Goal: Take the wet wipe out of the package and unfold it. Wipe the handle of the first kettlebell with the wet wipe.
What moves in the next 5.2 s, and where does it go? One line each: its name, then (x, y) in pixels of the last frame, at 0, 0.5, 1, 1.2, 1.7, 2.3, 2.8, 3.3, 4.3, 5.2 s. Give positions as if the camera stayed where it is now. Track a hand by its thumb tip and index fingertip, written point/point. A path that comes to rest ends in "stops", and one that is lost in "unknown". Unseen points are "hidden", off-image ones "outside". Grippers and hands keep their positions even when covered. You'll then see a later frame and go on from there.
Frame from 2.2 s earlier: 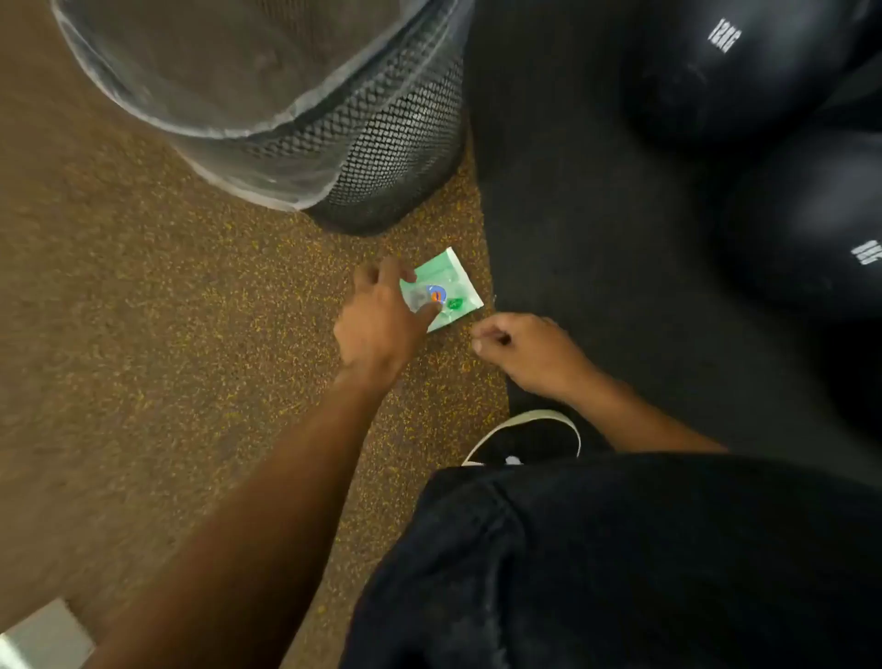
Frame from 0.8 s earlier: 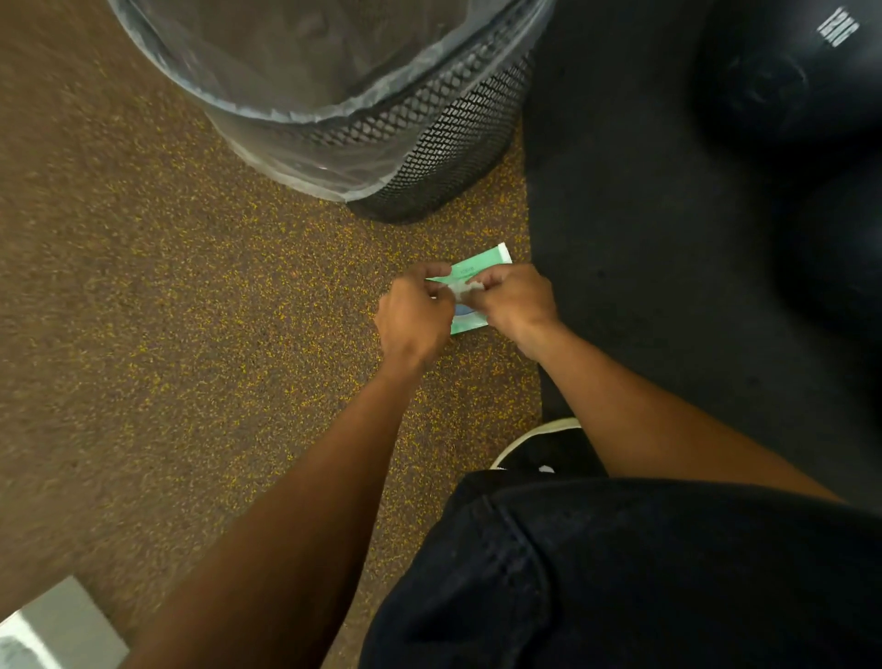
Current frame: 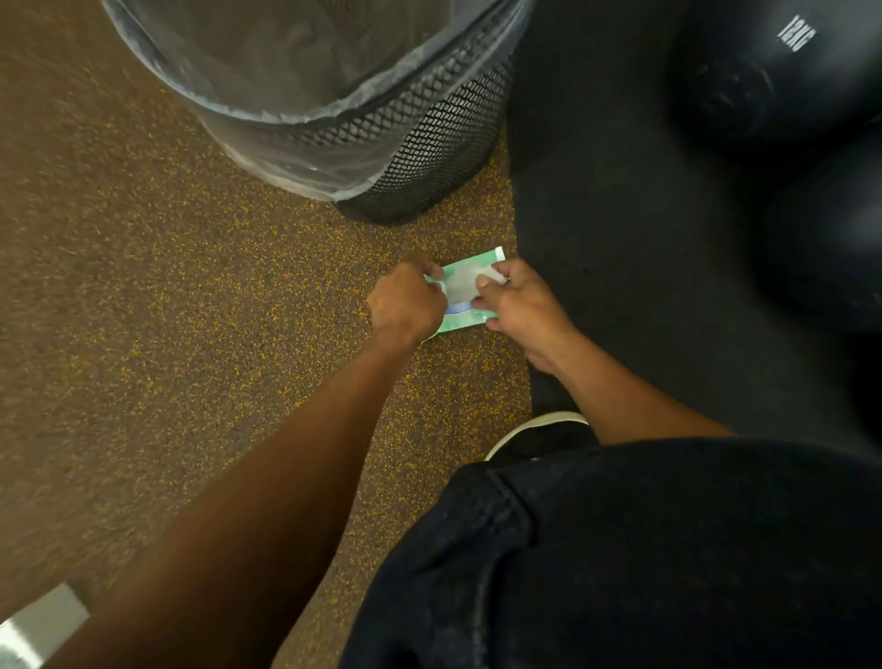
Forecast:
green wet wipe package: (458, 295) (458, 300) (458, 272) (458, 272) (458, 272) (458, 272) (458, 272) (458, 272) hidden hidden
white wet wipe: (471, 283) (494, 273) (755, 215) outside hidden hidden hidden hidden hidden outside
left hand: (428, 284)/(438, 271) (451, 299)/(459, 258) (746, 234)/(761, 214) outside unknown
right hand: (482, 274)/(481, 271) (512, 259)/(511, 250) (810, 182)/(785, 170) outside unknown

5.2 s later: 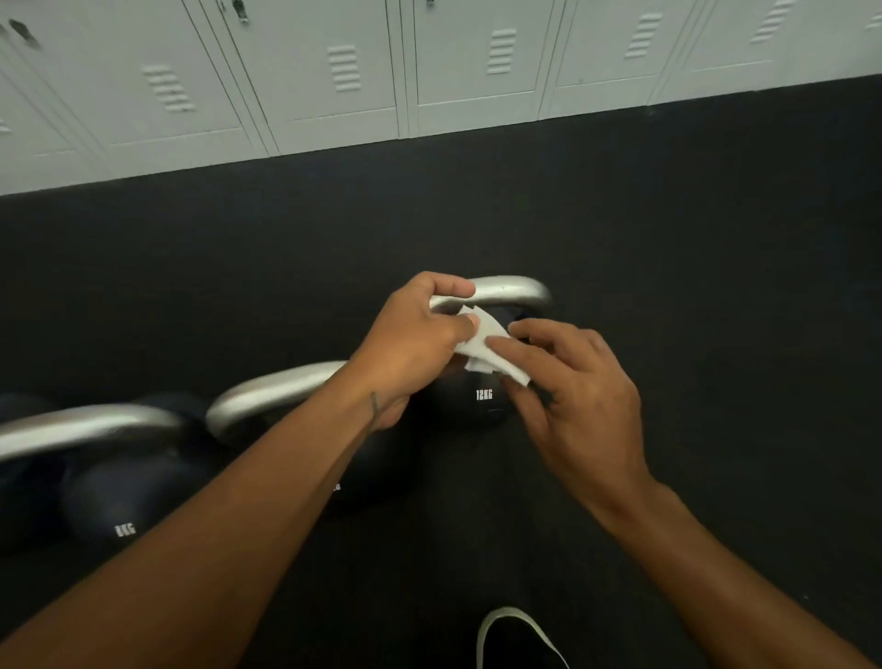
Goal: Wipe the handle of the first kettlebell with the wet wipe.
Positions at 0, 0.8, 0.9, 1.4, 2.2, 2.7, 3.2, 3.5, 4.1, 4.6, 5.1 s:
white wet wipe: (487, 346) (547, 306) (538, 311) (537, 281) (539, 308) (546, 309) (539, 309) (540, 301) (546, 282) (543, 307) (553, 297)
left hand: (472, 318)/(477, 289) (464, 329)/(478, 288) (461, 332)/(474, 295) (456, 324)/(472, 289) (471, 325)/(489, 280) (467, 324)/(488, 281) (468, 333)/(485, 280) (472, 335)/(486, 281) (466, 338)/(487, 280) stops
right hand: (510, 368)/(498, 334) (534, 346)/(545, 309) (530, 360)/(545, 311) (568, 302)/(538, 272) (525, 347)/(550, 308) (541, 325)/(530, 314) (526, 316)/(521, 308) (536, 311)/(528, 304) (557, 285)/(535, 280) (527, 315)/(553, 304) (542, 305)/(533, 288)

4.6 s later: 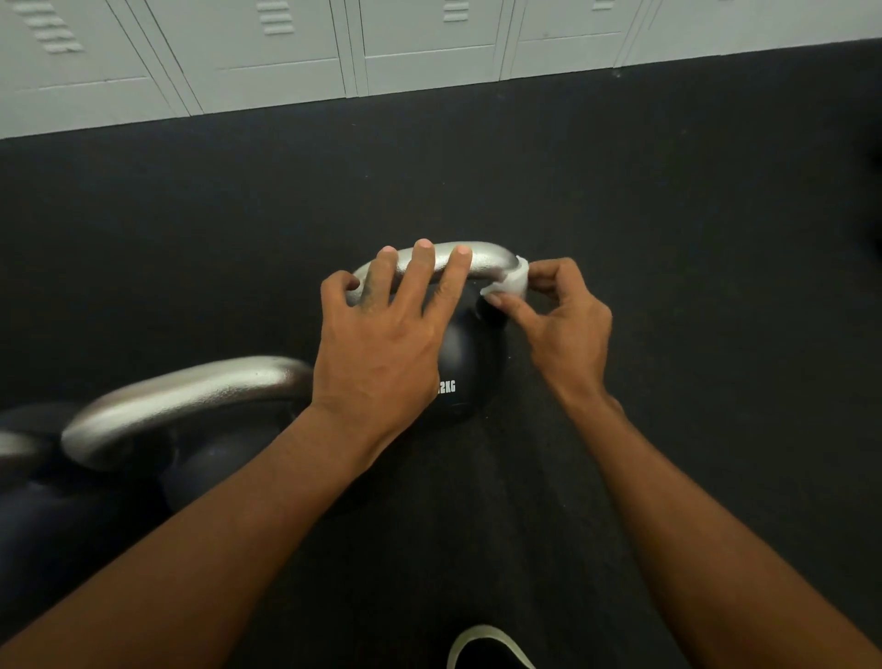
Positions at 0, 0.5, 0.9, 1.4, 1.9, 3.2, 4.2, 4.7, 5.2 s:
white wet wipe: (511, 280) (523, 268) (509, 256) (493, 267) (493, 274) (484, 264) (478, 262) (483, 269) (474, 257)
right hand: (492, 290)/(523, 277) (510, 278)/(499, 258) (532, 224)/(480, 241) (486, 294)/(506, 237) (474, 324)/(507, 258) (480, 302)/(497, 235) (483, 320)/(486, 249) (478, 301)/(487, 239) (473, 305)/(479, 240)

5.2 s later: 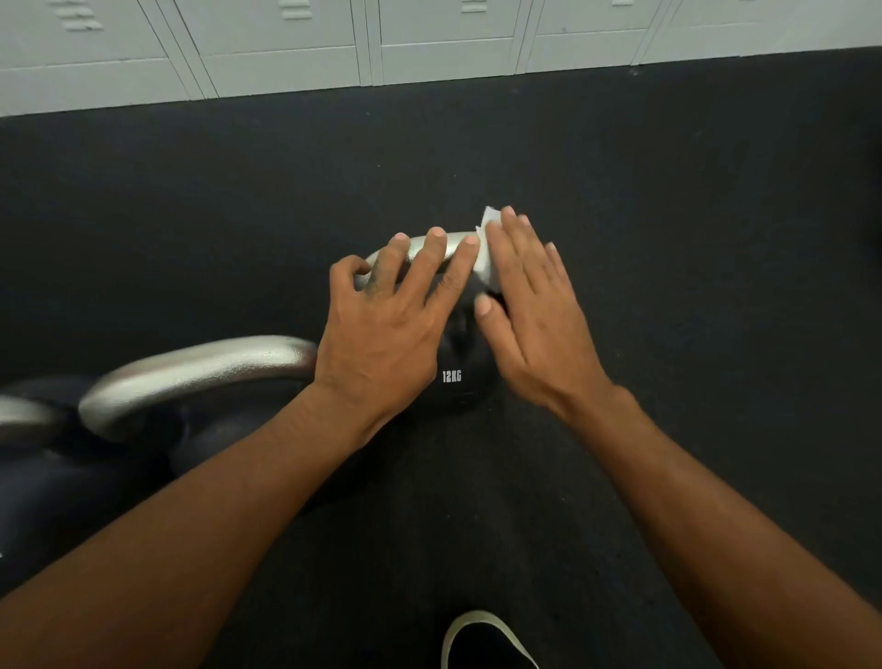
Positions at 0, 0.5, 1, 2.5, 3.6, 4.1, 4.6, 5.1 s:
white wet wipe: (487, 247) (487, 244) (481, 246) (491, 251) (463, 248) (458, 245) (475, 264) (468, 253)
left hand: (428, 306)/(453, 236) (428, 309)/(452, 237) (427, 305)/(451, 239) (418, 311)/(448, 234) (426, 307)/(433, 244) stops
right hand: (484, 295)/(492, 231) (489, 258)/(486, 219) (482, 277)/(486, 223) (488, 262)/(504, 236) (481, 286)/(471, 230) (467, 242)/(455, 222) (448, 193)/(449, 254) (473, 255)/(471, 223)

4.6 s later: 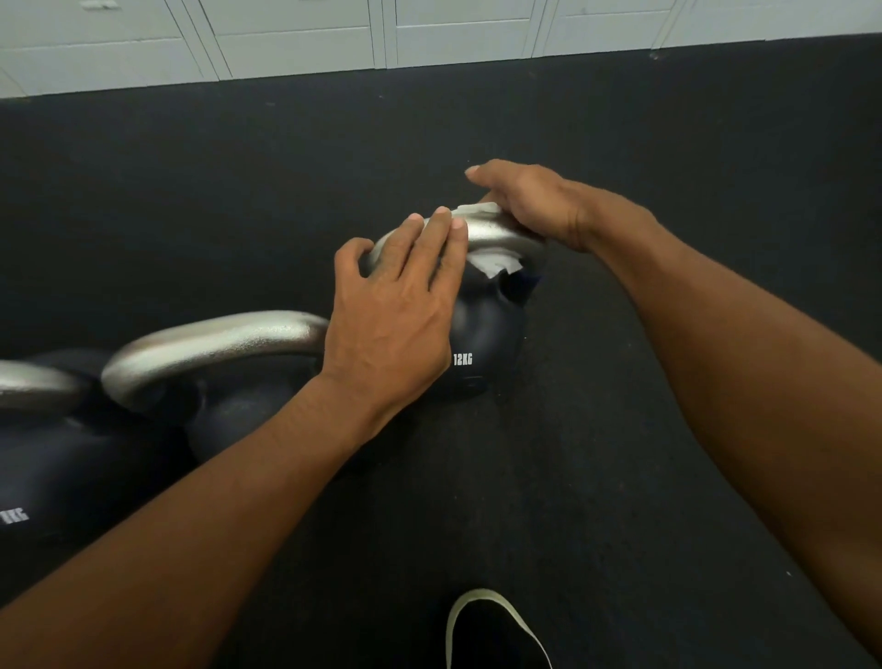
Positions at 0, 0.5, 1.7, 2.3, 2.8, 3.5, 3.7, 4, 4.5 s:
white wet wipe: (489, 246) (483, 233) (481, 255) (463, 239) (470, 254) (472, 224) (473, 215) (477, 223) (474, 222)
left hand: (429, 291)/(442, 222) (425, 291)/(441, 226) (488, 271)/(482, 233) (468, 277)/(471, 236) (464, 264)/(467, 228) (521, 309)/(464, 231) (515, 285)/(472, 208) (491, 311)/(468, 235) (471, 303)/(452, 222)
right hand: (464, 172)/(463, 235) (488, 235)/(487, 203) (525, 292)/(537, 226) (523, 294)/(537, 215) (521, 293)/(529, 220) stops

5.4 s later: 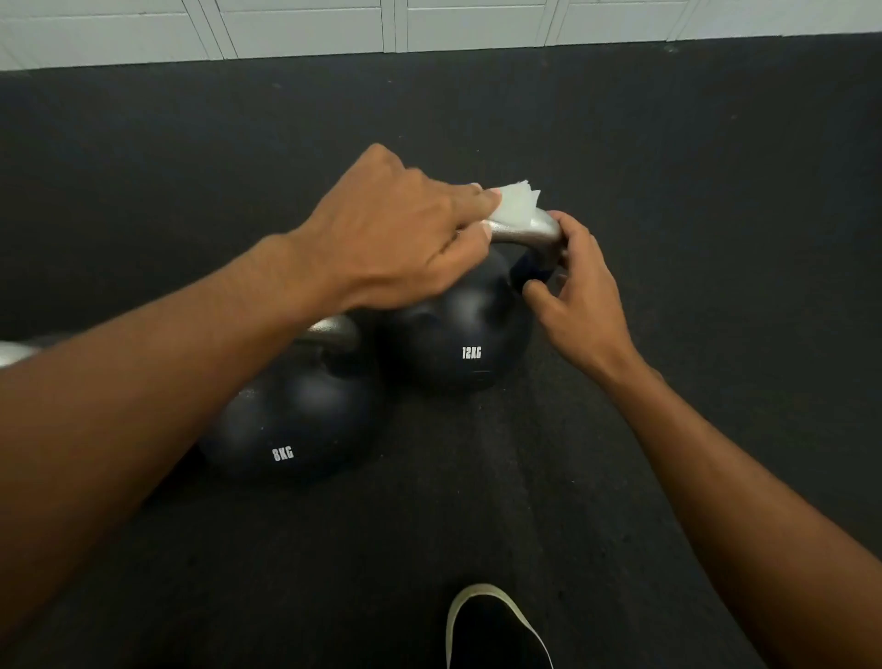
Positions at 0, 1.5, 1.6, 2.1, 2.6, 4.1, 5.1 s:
white wet wipe: (513, 204) (450, 246) (445, 246) (449, 231) (454, 219) (401, 251) hidden
left hand: (479, 226)/(482, 206) (431, 267)/(456, 238) (417, 267)/(451, 237) (388, 273)/(444, 234) (394, 251)/(453, 221) (488, 238)/(431, 230) (431, 210)/(441, 213)

